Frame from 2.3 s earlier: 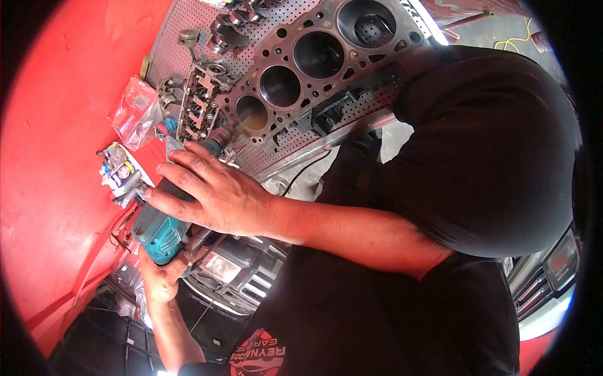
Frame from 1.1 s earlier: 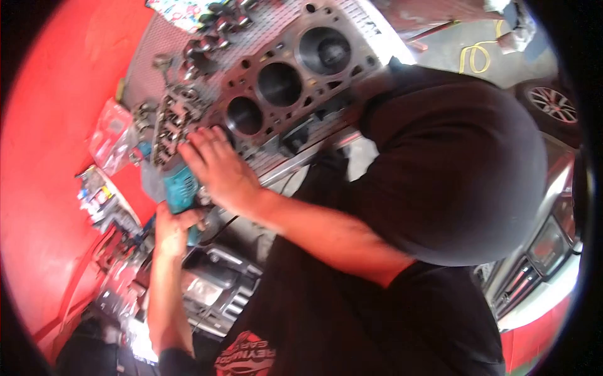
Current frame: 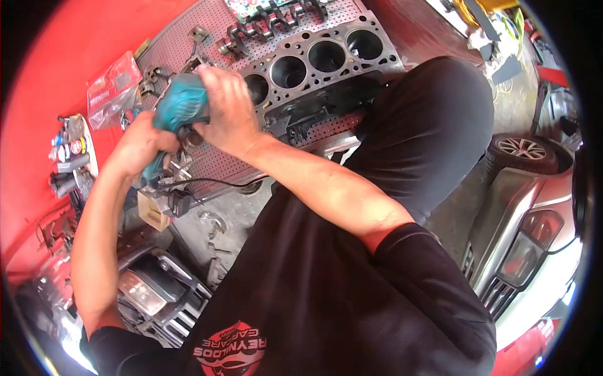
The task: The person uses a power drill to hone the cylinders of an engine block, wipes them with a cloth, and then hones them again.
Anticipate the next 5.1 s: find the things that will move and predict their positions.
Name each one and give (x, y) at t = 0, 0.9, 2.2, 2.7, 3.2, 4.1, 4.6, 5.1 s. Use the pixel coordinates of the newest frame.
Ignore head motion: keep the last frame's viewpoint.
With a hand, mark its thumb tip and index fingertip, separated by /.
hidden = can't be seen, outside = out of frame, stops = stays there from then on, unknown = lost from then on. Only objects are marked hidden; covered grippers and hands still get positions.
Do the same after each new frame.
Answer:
teal power drill with honing attachment: (193, 102) (181, 94) (229, 88) (221, 86) (177, 94) (194, 84) (213, 90) (227, 89)
left hand: (175, 146)/(180, 140) (159, 151)/(163, 136) (214, 124)/(217, 120) (207, 127)/(211, 118) (153, 153)/(157, 138) (174, 133)/(176, 126) (203, 130)/(203, 123) (215, 127)/(221, 119)
right hand: (198, 125)/(203, 67) (181, 119)/(183, 66) (234, 104)/(244, 62) (228, 91)/(235, 63) (178, 99)/(185, 56) (193, 88)/(204, 53) (223, 99)/(230, 61) (237, 92)/(245, 64)

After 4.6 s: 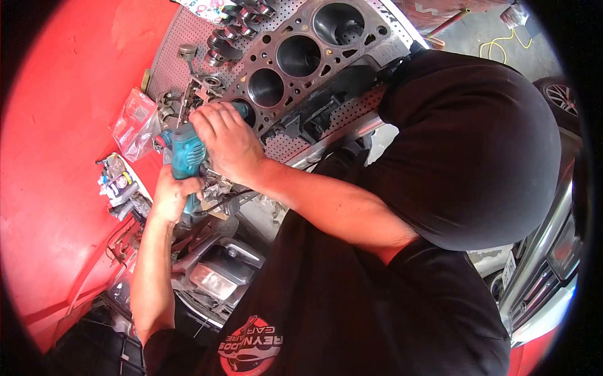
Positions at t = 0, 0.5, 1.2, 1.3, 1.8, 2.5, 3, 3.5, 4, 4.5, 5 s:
teal power drill with honing attachment: (195, 144) (209, 133) (180, 165) (172, 174) (156, 189) (194, 149) (211, 134) (202, 140) (167, 183) (162, 191) (189, 160)
left hand: (201, 183)/(201, 174) (213, 172)/(217, 160) (182, 209)/(185, 198) (176, 214)/(177, 203) (164, 238)/(160, 219) (200, 187)/(202, 179) (213, 172)/(216, 164) (208, 179)/(209, 170) (175, 228)/(175, 212) (171, 237)/(171, 220) (195, 201)/(195, 195)
right hand: (209, 145)/(194, 113) (220, 132)/(213, 104) (182, 168)/(171, 141) (175, 176)/(162, 149) (157, 196)/(135, 171) (205, 148)/(192, 120) (221, 134)/(214, 105) (213, 140)/(203, 111) (168, 188)/(149, 161) (162, 197)/(140, 169) (196, 161)/(177, 134)

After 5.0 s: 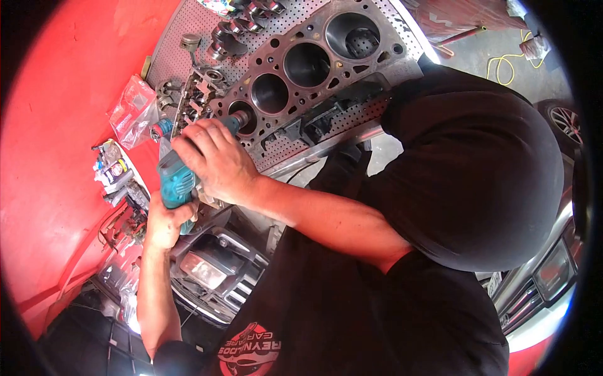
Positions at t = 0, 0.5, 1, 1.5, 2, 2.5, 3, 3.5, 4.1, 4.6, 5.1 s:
teal power drill with honing attachment: (188, 164) (211, 141) (205, 148) (161, 198) (163, 193) (195, 157) (209, 139) (185, 190) (158, 190) (152, 196) (155, 194)
left hand: (192, 205)/(193, 198) (216, 179)/(215, 167) (209, 184)/(210, 174) (171, 240)/(170, 224) (173, 233)/(172, 219) (199, 192)/(202, 186) (212, 174)/(214, 169) (197, 224)/(195, 215) (169, 231)/(169, 221) (163, 240)/(163, 226) (165, 237)/(165, 223)
right hand: (195, 166)/(177, 140) (225, 142)/(212, 110) (212, 146)/(201, 119) (159, 205)/(143, 182) (162, 197)/(146, 172) (202, 153)/(190, 127) (221, 142)/(208, 111) (195, 189)/(168, 173) (171, 188)/(146, 173) (162, 196)/(139, 176) (164, 193)/(142, 172)

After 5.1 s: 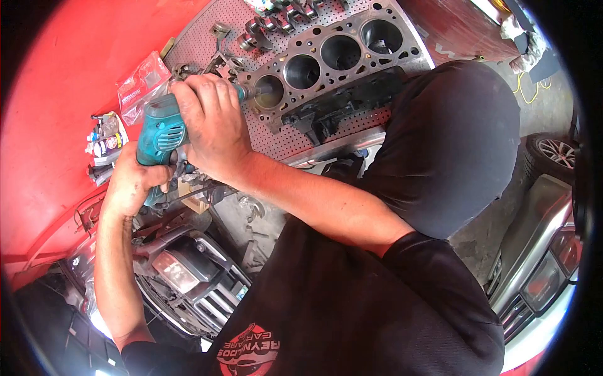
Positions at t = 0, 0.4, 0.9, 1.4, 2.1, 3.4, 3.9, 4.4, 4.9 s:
teal power drill with honing attachment: (176, 120) (181, 119) (192, 109) (185, 112) (179, 112) (210, 101) (241, 91) (193, 121) (192, 242)
left hand: (168, 175)/(172, 161) (175, 171)/(179, 159) (183, 163)/(186, 152) (176, 167)/(180, 157) (173, 170)/(179, 157) (200, 152)/(204, 141) (231, 131)/(235, 125) (194, 169)/(199, 159) (176, 246)/(188, 215)
right hand: (186, 124)/(178, 87) (195, 125)/(184, 85) (204, 120)/(197, 81) (195, 121)/(185, 85) (189, 122)/(182, 85) (218, 112)/(215, 76) (245, 110)/(251, 66) (206, 127)/(194, 94) (195, 251)/(184, 266)

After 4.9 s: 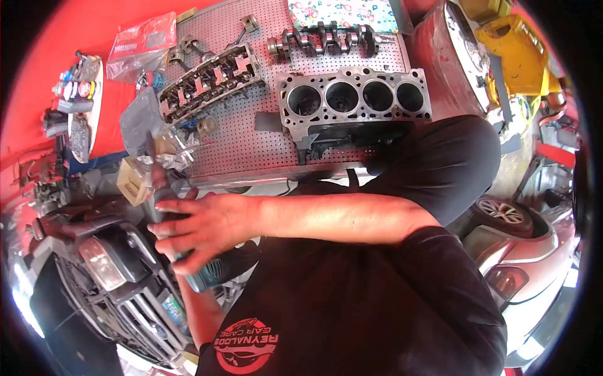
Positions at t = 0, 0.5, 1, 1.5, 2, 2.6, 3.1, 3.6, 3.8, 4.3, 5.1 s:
teal power drill with honing attachment: (179, 230) (218, 228) (226, 238) (233, 241) (234, 239) (250, 186) (261, 162) (310, 150) stops
left hand: (147, 233)/(167, 198) (174, 234)/(194, 200) (182, 244)/(203, 216) (190, 247)/(211, 219) (190, 245)/(214, 217) (235, 169)/(237, 167) (252, 135)/(252, 148) (252, 118)/(254, 102) (273, 124)/(290, 109) (278, 136)/(292, 114) (277, 135)/(293, 113)
right hand: (190, 243)/(179, 260) (232, 204)/(204, 184) (306, 95)/(311, 75) (327, 112)/(308, 95) (301, 133)/(298, 118) (266, 133)/(278, 106) (360, 196)/(362, 170) (366, 194)/(362, 158) (367, 189)/(362, 158) (373, 174)/(368, 147) (375, 175)/(371, 146)

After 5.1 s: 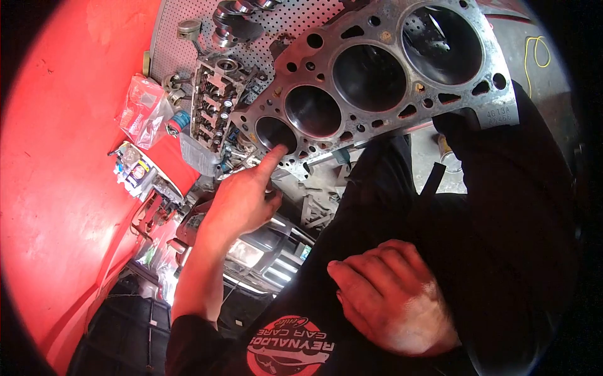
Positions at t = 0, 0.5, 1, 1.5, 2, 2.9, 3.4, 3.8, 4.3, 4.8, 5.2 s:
four-cylinder engine block: (339, 100) (339, 100) (339, 100) (339, 100) (339, 100) (337, 88) (351, 87) (405, 68) (402, 56) (386, 48) (381, 50)
left hand: (272, 195)/(278, 148) (272, 196)/(279, 147) (273, 180)/(269, 134) (286, 176)/(270, 128) (241, 166)/(252, 130) (236, 133)/(244, 118) (238, 138)/(240, 122) (270, 151)/(239, 130) (297, 160)/(265, 138) (293, 149)/(271, 127) (261, 141)/(261, 146)
right hand: (344, 296)/(333, 265) (350, 298)/(336, 270) (347, 297)/(334, 269) (345, 299)/(332, 271) (344, 303)/(330, 277) (404, 34)/outside outside outside unknown

